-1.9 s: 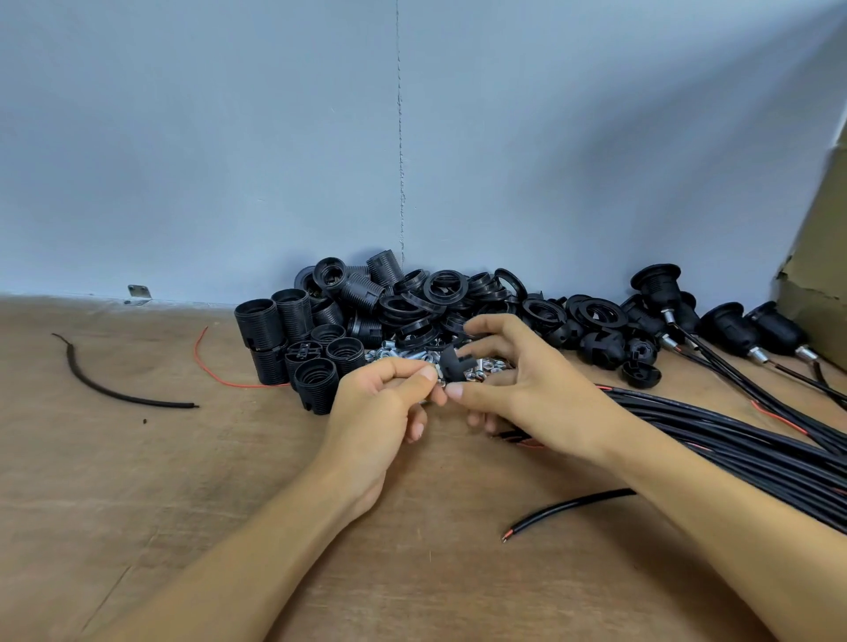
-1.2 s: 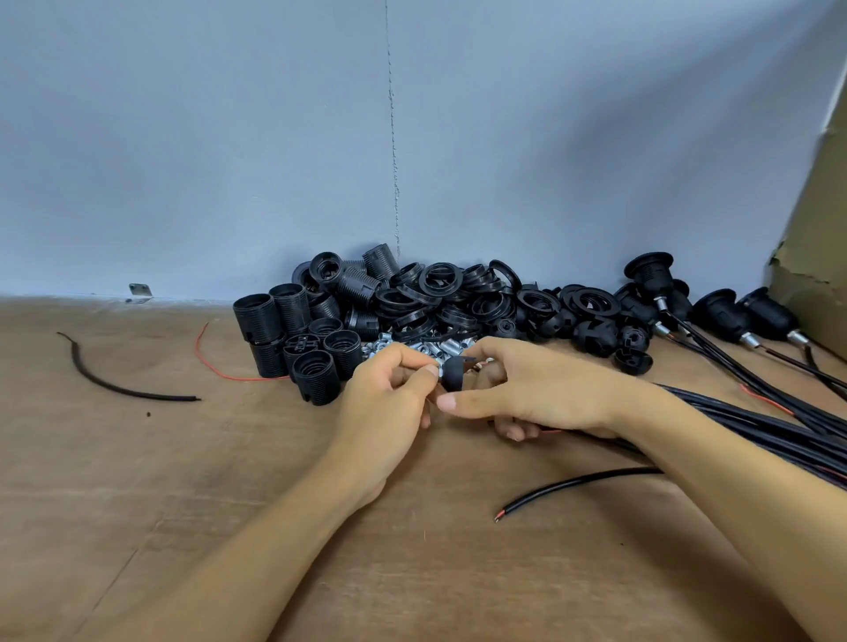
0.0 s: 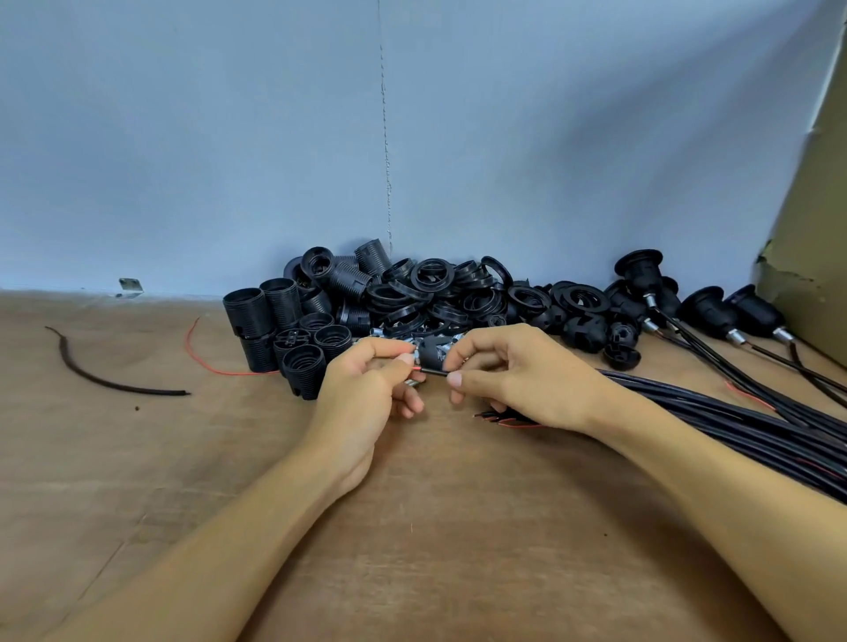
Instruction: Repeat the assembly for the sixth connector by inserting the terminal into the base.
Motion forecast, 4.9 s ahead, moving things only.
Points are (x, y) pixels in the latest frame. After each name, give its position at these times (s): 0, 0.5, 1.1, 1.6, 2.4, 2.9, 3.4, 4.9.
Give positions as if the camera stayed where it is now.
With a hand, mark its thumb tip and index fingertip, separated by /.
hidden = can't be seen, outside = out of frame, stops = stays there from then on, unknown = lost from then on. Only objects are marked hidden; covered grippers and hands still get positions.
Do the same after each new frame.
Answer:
black domed connector base: (431, 352) (419, 354) (439, 365) (416, 337) (407, 339) (435, 351) (428, 346) (459, 312)
silver threaded metal terminal: (416, 355) (420, 358) (426, 361) hidden hidden (421, 350) hidden (440, 296)
black cable with red and black leads: (446, 375) (451, 361) (462, 363) (456, 355) (448, 337) (455, 355) (459, 353) (497, 355)
left hand: (406, 358)/(413, 349) (396, 357)/(412, 347) (415, 358)/(425, 354) (401, 339)/(410, 341) (387, 342)/(402, 337) (418, 345)/(424, 343) (412, 341)/(418, 334) (482, 382)/(471, 352)
right hand: (449, 377)/(445, 376) (459, 365)/(450, 363) (449, 375)/(467, 355) (465, 367)/(466, 356) (465, 348)/(467, 350) (455, 359)/(454, 354) (469, 362)/(464, 358) (469, 309)/(469, 298)

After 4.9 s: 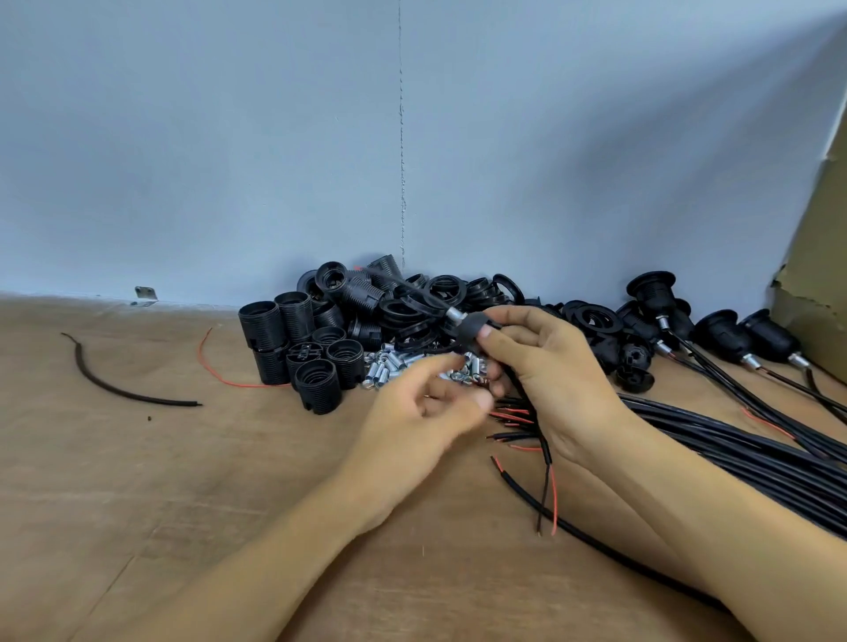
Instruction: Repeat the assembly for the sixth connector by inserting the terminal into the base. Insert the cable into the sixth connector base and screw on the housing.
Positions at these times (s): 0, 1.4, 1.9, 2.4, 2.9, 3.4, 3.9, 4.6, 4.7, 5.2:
black domed connector base: (472, 331) (467, 332) (458, 337) (453, 348) (513, 343) (482, 373) (448, 368) (463, 368) (460, 364) (451, 395)
silver threaded metal terminal: (454, 315) (453, 314) (443, 318) (455, 321) (460, 333) (466, 345) (472, 359) (487, 371) (483, 365) (468, 400)
black cable with red and black leads: (511, 376) (493, 377) (488, 380) (458, 297) (490, 354) (539, 345) (527, 342) (543, 366) (559, 351) (480, 404)
left hand: (496, 403)/(484, 372) (506, 415)/(497, 382) (479, 362)/(488, 374) (456, 362)/(455, 393) (454, 391)/(455, 378) (478, 395)/(464, 397) (472, 387)/(462, 348) (475, 384)/(464, 348) (472, 377)/(462, 346) (468, 405)/(457, 380)
right hand: (482, 329)/(483, 317) (471, 338)/(462, 326) (460, 341)/(449, 330) (468, 360)/(459, 338) (534, 321)/(512, 330) (501, 325)/(462, 345) (577, 305)/(517, 320) (518, 327)/(466, 382) (521, 319)/(471, 382) (469, 364)/(468, 414)

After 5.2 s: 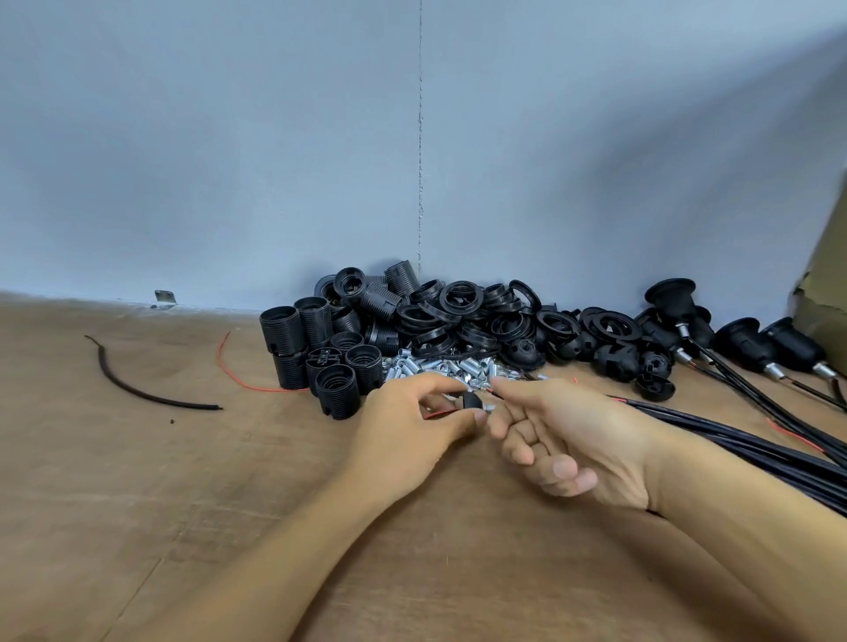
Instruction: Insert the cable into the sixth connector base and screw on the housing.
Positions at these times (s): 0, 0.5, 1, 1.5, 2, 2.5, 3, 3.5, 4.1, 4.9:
black domed connector base: (471, 402) (490, 414) (516, 403) (520, 413) hidden hidden hidden (537, 418) (549, 423) (566, 430)
silver threaded metal terminal: (488, 408) (507, 424) hidden hidden hidden hidden hidden hidden hidden (590, 446)
black cable with red and black leads: (500, 412) (666, 458) (659, 457) (629, 501) (634, 503) (609, 494) (609, 494) (627, 501) (617, 496) (641, 505)
black threaded socket housing: (337, 392) (337, 392) (337, 392) (337, 392) (337, 392) (335, 381) (340, 379) (446, 409) (434, 401) (466, 405)
left hand: (488, 413)/(477, 387) (463, 411)/(469, 377) (461, 379)/(471, 380) (470, 382)/(470, 392) (470, 390)/(474, 402) (397, 414)/(405, 363) (376, 403)/(386, 352) (425, 418)/(468, 404) (446, 411)/(439, 377) (483, 428)/(474, 390)
right hand: (490, 371)/(490, 422) (478, 430)/(456, 385) (492, 407)/(480, 395) (498, 393)/(494, 397) (497, 397)/(497, 403) (489, 401)/(495, 413) (489, 404)/(494, 415) (504, 374)/(503, 379) (486, 411)/(492, 421) (513, 366)/(516, 379)

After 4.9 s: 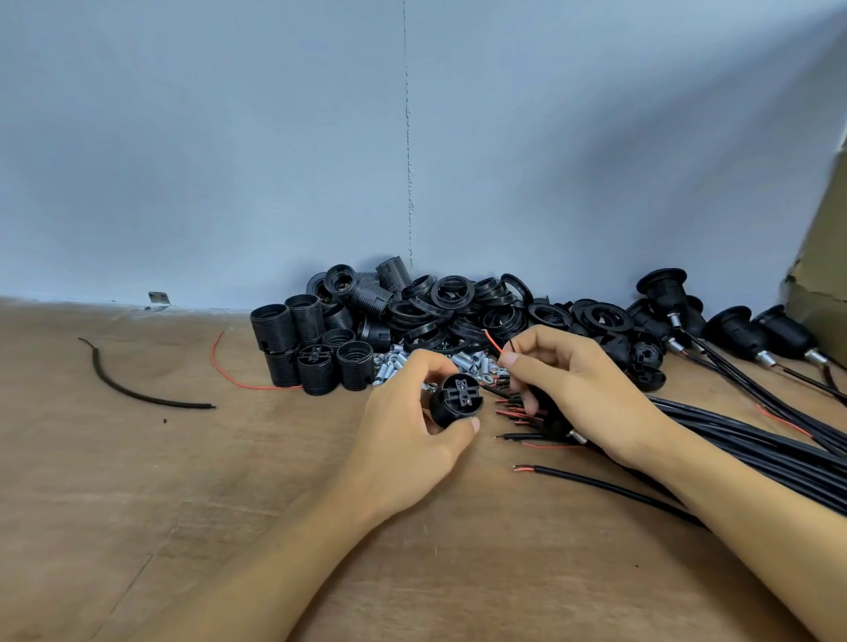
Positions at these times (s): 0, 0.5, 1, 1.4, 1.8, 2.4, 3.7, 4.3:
black cable with red and black leads: (629, 494) (615, 489) (618, 492) (622, 493) (620, 492) (621, 493) (591, 482) (548, 473)
left hand: (474, 421)/(463, 383) (474, 417)/(453, 378) (469, 415)/(450, 374) (472, 417)/(449, 380) (472, 424)/(456, 385) (479, 427)/(471, 383) (482, 435)/(487, 384) (484, 433)/(488, 379)
right hand: (502, 358)/(505, 371) (490, 374)/(493, 384) (488, 374)/(498, 390) (485, 381)/(488, 389) (483, 389)/(494, 403) (483, 389)/(505, 407) (485, 380)/(491, 392) (481, 382)/(492, 390)

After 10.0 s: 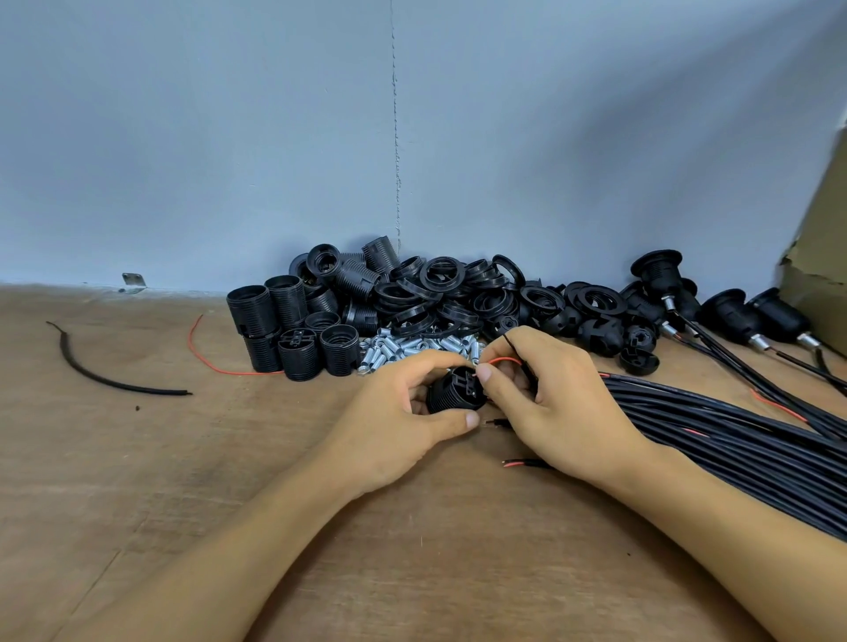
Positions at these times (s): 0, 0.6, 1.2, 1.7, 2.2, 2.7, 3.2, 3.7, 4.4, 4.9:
left hand: (474, 419)/(478, 368) (467, 426)/(460, 372) (464, 429)/(460, 376) (475, 428)/(468, 371) (479, 429)/(477, 383) (477, 427)/(480, 372) (479, 426)/(488, 372) (473, 419)/(490, 369) (473, 419)/(480, 362) (476, 419)/(489, 372)

